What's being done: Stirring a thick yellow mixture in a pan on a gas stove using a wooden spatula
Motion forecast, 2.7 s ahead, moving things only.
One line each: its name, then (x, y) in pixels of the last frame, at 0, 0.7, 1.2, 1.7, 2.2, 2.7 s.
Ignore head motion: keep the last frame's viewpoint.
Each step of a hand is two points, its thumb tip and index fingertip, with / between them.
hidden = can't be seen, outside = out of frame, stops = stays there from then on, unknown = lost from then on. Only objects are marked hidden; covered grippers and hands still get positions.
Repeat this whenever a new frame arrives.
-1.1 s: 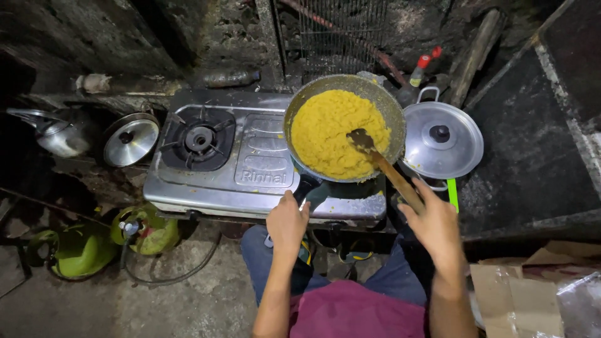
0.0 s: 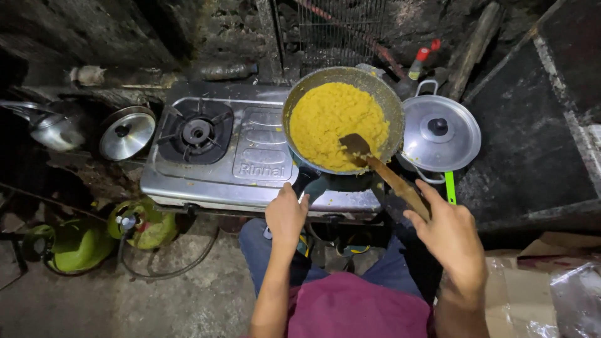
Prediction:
wooden spatula: (383, 172) (375, 170) (380, 171) (369, 163) (352, 165) (368, 182)
left hand: (307, 199)/(291, 195) (308, 199)/(291, 194) (311, 196)/(290, 196) (297, 202)/(289, 193) (292, 202)/(290, 197) (289, 203)/(291, 199)
right hand: (406, 212)/(415, 183) (397, 206)/(404, 176) (409, 210)/(414, 175) (392, 192)/(396, 165) (372, 191)/(374, 170) (402, 214)/(401, 187)

